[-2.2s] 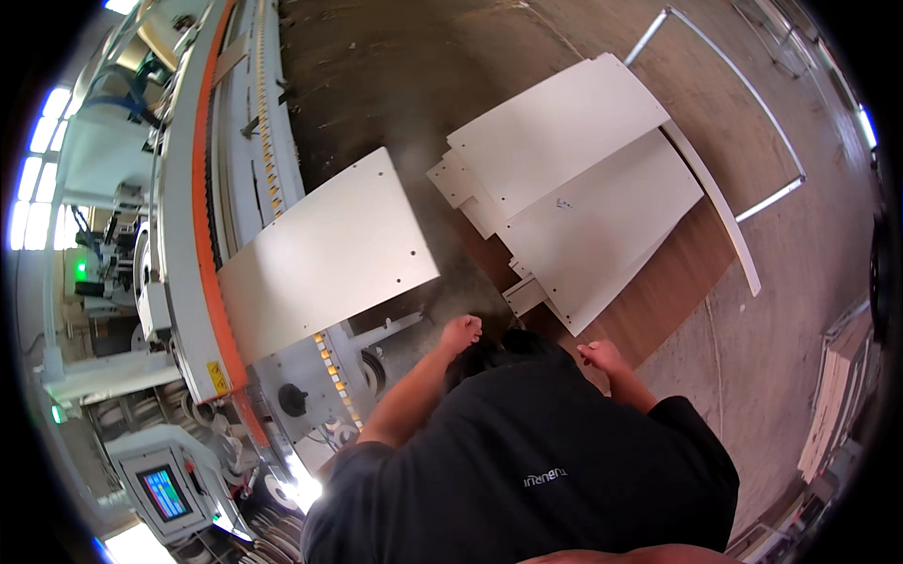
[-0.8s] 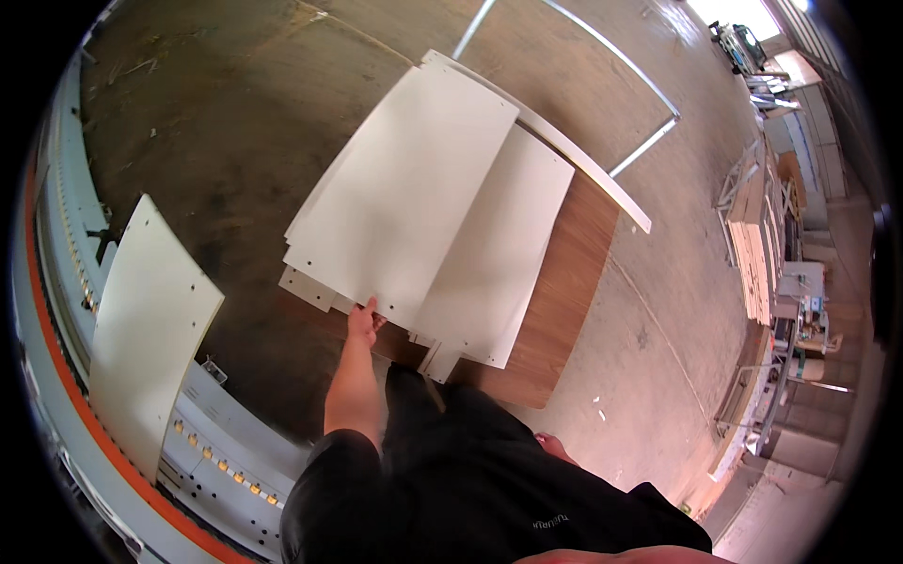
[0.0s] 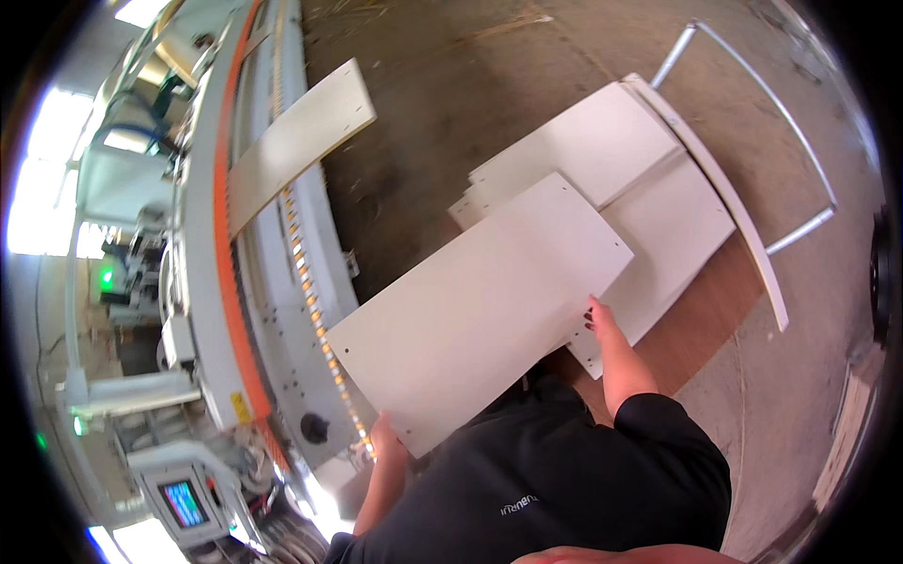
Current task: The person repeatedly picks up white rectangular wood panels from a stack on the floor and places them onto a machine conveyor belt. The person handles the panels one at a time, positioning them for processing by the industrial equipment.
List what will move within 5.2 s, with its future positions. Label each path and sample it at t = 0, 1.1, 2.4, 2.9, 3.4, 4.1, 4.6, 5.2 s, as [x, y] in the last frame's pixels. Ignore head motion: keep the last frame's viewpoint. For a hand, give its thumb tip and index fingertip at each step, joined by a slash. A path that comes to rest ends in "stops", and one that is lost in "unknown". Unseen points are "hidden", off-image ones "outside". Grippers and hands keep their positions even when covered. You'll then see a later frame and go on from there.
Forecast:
long white panel with corner holes: [487, 310] [412, 409] [398, 403] [385, 353] [358, 302] stops
plain white rectangular panel: [578, 148] [578, 148] [578, 148] [578, 148] [578, 148] [578, 148] [565, 177] [561, 187]
left hand: [384, 409]/[393, 407] [354, 492]/[339, 494] [377, 484]/[367, 484] [362, 452]/[353, 450] [469, 416]/[474, 412] [520, 302]/[523, 306] [525, 244]/[511, 241] [515, 274]/[509, 266]
right hand: [590, 299]/[587, 305] [558, 381]/[553, 388] [531, 447]/[552, 446] [511, 403]/[520, 402] [546, 375]/[546, 377] [587, 451]/[586, 454] [561, 468]/[557, 472] [580, 442]/[578, 447]

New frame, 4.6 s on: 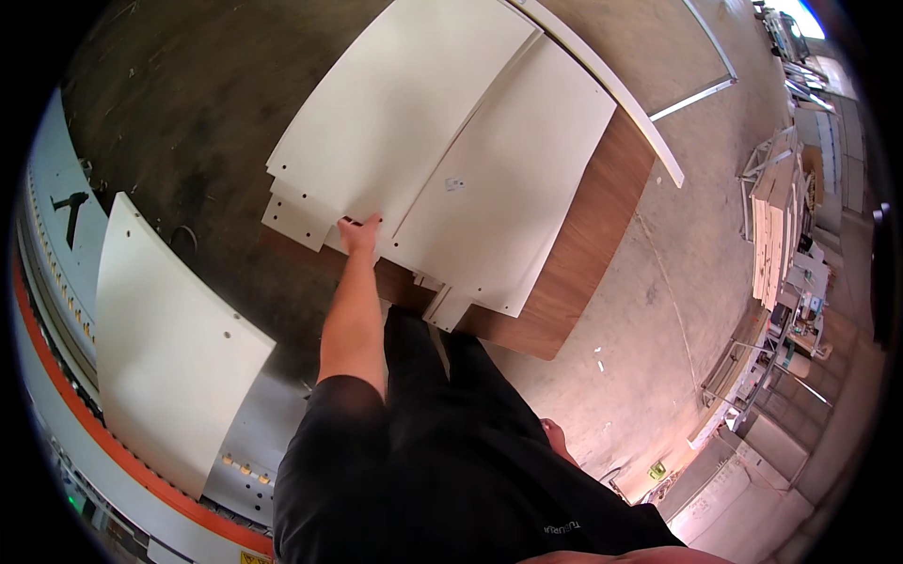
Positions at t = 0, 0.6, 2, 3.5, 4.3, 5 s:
plain white rectangular panel: [395, 113] [404, 141] [411, 470] [384, 541] [33, 299] [33, 299]
left hand: [373, 214]/[354, 217] [384, 269]/[372, 259] [376, 527]/[389, 516] [402, 530]/[392, 534] [408, 498]/[401, 490] [402, 386]/[405, 382]
right hand: [540, 420]/[537, 421] [543, 389]/[541, 390] [544, 252]/[532, 254] [470, 452]/[479, 433] [456, 404]/[444, 408] [519, 348]/[515, 350]

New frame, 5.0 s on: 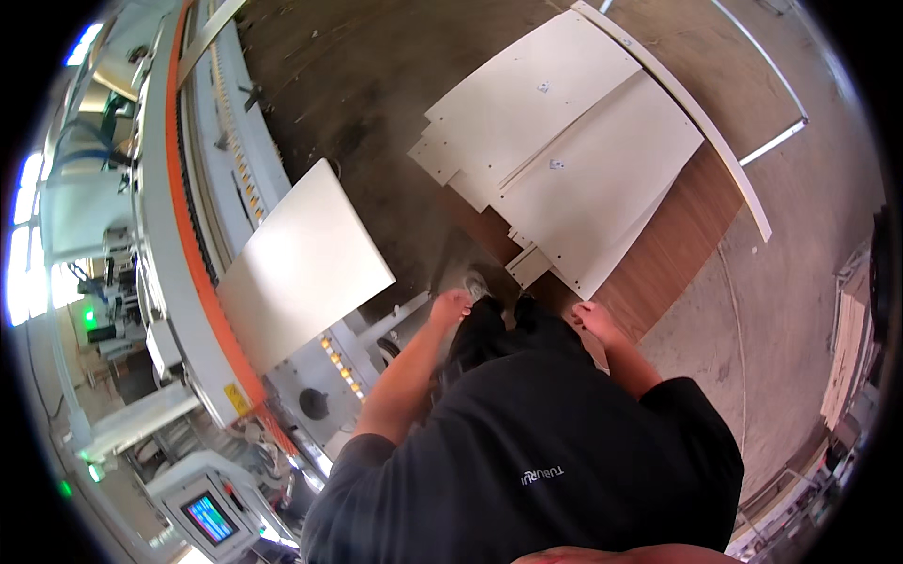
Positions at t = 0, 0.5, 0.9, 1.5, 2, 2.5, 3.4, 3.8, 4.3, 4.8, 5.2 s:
white drilled panel with central sticker: [529, 99] [529, 99] [530, 99] [528, 99] [524, 123] [478, 251] [447, 325] [412, 379] [387, 395] [386, 378] [362, 339]
left hand: [466, 297]/[470, 298] [485, 193]/[483, 197] [489, 174]/[474, 174] [481, 175]/[474, 176] [489, 232]/[481, 223] [416, 375]/[414, 370] [366, 437]/[384, 434] [368, 464]/[353, 474] [404, 461]/[392, 467] [391, 456]/[378, 458] [368, 429]/[356, 430]
right hand: [577, 308]/[573, 313] [577, 390]/[573, 394] [561, 394]/[556, 399] [572, 387]/[568, 391] [580, 359]/[582, 359] [545, 251]/[543, 258] [605, 221]/[597, 223] [563, 315]/[560, 316] [521, 391]/[543, 388] [509, 390]/[528, 388] [482, 362]/[497, 362]

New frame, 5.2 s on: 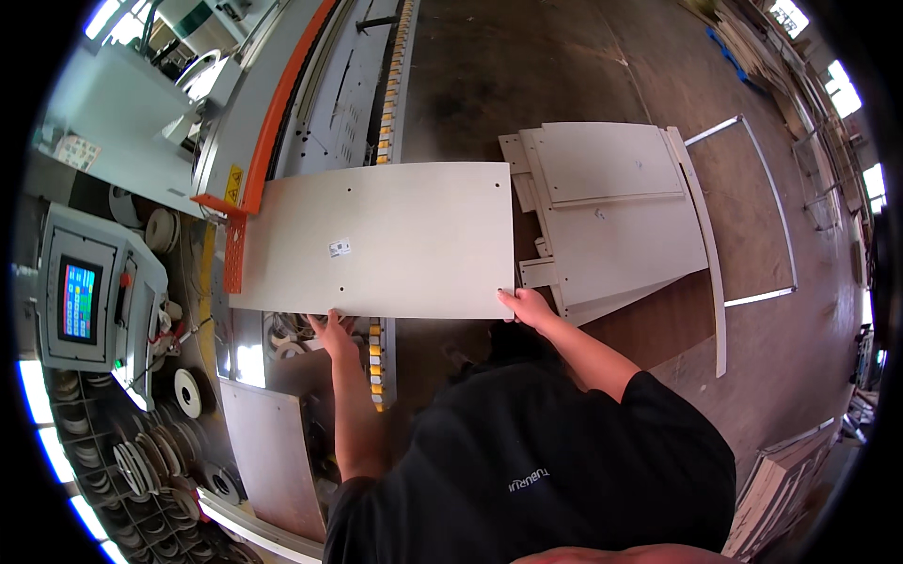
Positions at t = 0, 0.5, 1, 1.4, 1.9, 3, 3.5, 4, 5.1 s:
white drilled panel with central sticker: [370, 240] [429, 11] stops
white grooved panel with notched corner: [610, 162] [610, 162] [610, 162] [610, 162] [593, 168] [542, 215] [506, 237] [427, 292] [352, 300]
left hand: [334, 311]/[313, 310] [454, 300]/[454, 309] [511, 255]/[507, 261] [531, 210]/[525, 213] [535, 194]/[517, 192] [443, 269]/[445, 274] [377, 291]/[392, 304] [306, 356]/[302, 363] [335, 362]/[315, 364]
right hand: [500, 294]/[506, 308] [546, 299]/[544, 306] [565, 341]/[560, 347] [550, 381]/[543, 389] [539, 380]/[533, 387] [579, 273]/[570, 280] [570, 286]/[565, 292] [580, 297]/[577, 301] [484, 352]/[498, 354]

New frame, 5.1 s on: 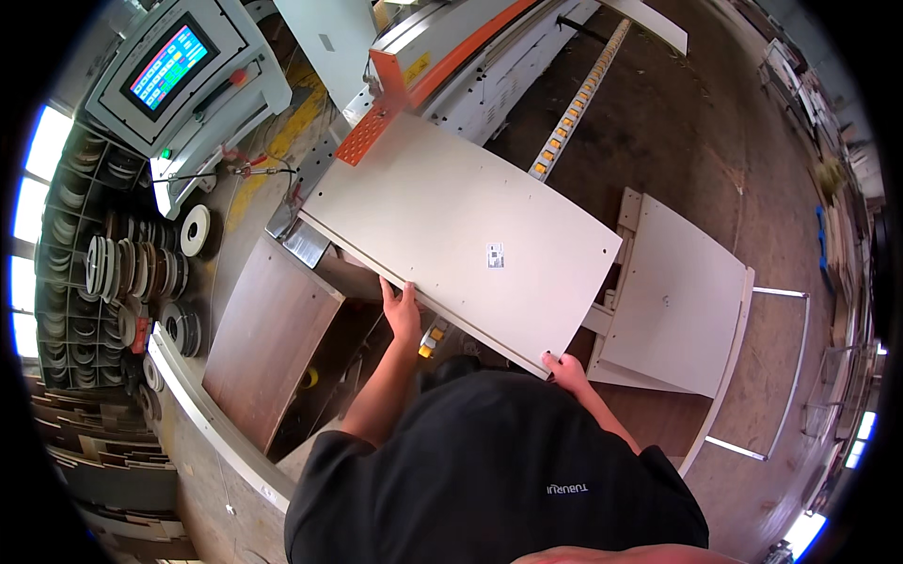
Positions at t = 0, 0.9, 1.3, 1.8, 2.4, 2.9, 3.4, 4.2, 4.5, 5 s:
white grooved panel with notched corner: [463, 240] [656, 64] stops
large square white panel: [677, 296] [677, 296] [677, 296] [644, 305] [630, 319] [610, 330] [615, 323] [535, 319] [495, 317] [451, 306]
left hand: [410, 284]/[384, 274] [516, 308]/[517, 310] [512, 392]/[509, 391] [492, 401]/[487, 401] [543, 314]/[535, 321] [505, 303]/[492, 312] [519, 261]/[500, 284] [360, 357]/[363, 365] [335, 388]/[323, 380] [400, 443]/[395, 438]
right hand: [545, 356]/[550, 365] [582, 370]/[574, 375] [601, 390]/[593, 394] [636, 365]/[626, 370] [583, 374]/[573, 374] [641, 412]/[648, 416] [654, 437]/[638, 445] [654, 429]/[641, 431] [636, 419]/[620, 421] [563, 435]/[552, 436]

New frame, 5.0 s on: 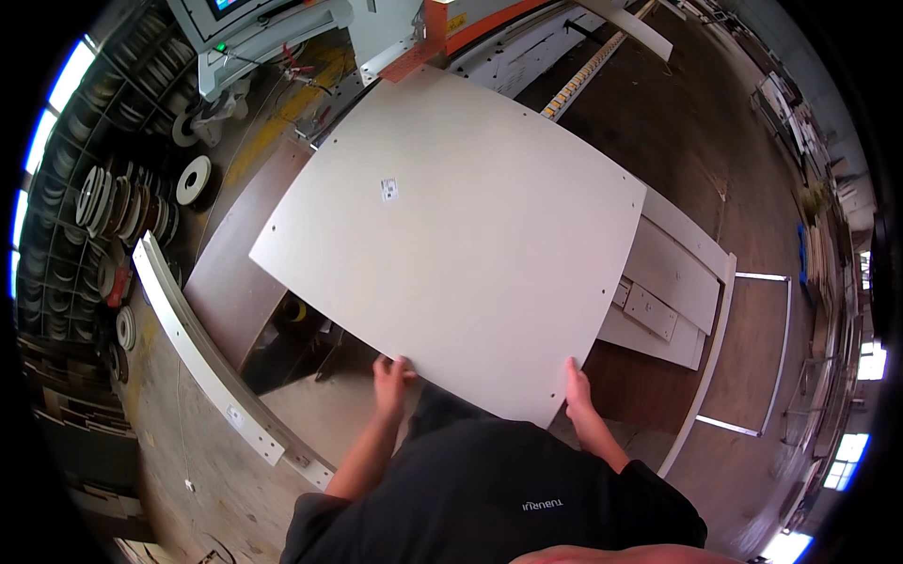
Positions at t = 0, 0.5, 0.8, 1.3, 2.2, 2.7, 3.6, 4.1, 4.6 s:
large square white panel: [459, 233] [449, 244] [453, 232] [480, 199] [522, 133] stops
small narrow white grooved panel: [610, 279] [610, 279] [610, 279] [610, 279] [610, 279] [610, 279] [614, 282] [640, 278] [602, 249]
left hand: [399, 358]/[392, 356] [432, 395]/[441, 409] [441, 382]/[454, 393] [481, 333]/[489, 343] [414, 349]/[413, 353] [490, 308]/[485, 312] [512, 299]/[505, 303] [576, 289]/[578, 275] [557, 254]/[546, 258]
right hand: [572, 360]/[559, 366] [521, 376]/[518, 388] [532, 361]/[528, 371] [569, 313]/[560, 320] [565, 409]/[558, 413] [571, 351]/[565, 360] [575, 292]/[573, 296] [626, 296]/[625, 294] [602, 313]/[598, 319]

